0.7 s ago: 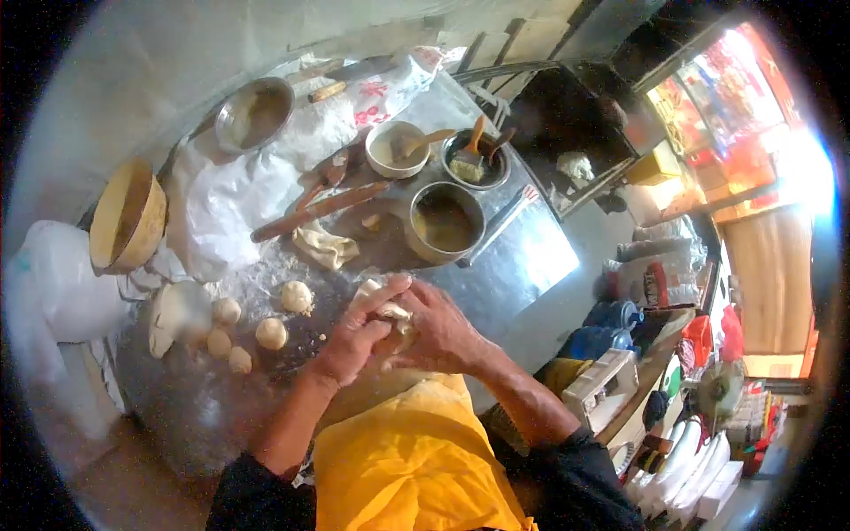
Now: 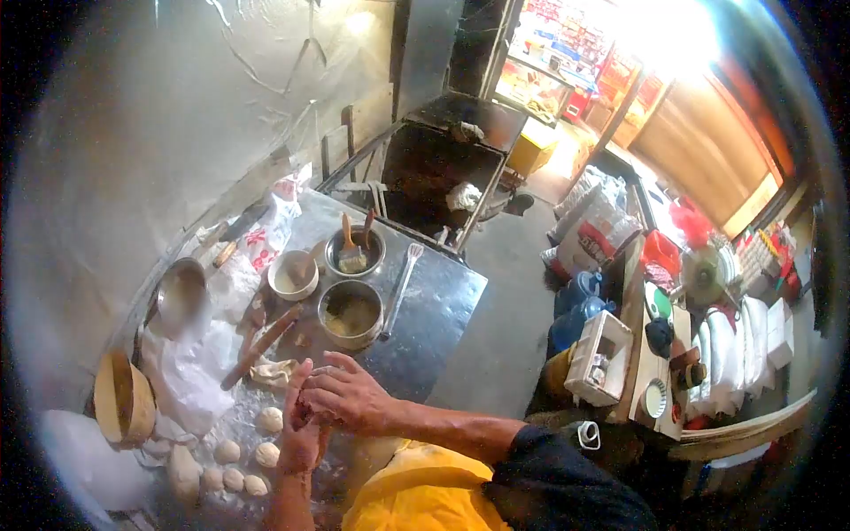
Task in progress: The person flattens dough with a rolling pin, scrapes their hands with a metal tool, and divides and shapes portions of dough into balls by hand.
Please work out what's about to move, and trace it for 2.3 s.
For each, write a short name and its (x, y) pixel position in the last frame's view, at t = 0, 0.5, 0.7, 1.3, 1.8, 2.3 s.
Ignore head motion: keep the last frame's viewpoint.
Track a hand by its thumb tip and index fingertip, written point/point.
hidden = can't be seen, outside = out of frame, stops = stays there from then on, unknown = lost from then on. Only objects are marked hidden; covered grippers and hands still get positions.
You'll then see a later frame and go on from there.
small piece of dough: hidden hidden hidden (349, 403) (351, 392) (333, 422)
left hand: (328, 414)/(310, 366) (322, 426)/(311, 374) (349, 432)/(320, 370) (345, 411)/(342, 371) (370, 401)/(333, 370) (345, 423)/(346, 403)
right hand: (321, 413)/(303, 395) (323, 422)/(303, 395) (322, 417)/(306, 400) (348, 374)/(342, 380) (347, 367)/(339, 383) (355, 429)/(342, 415)

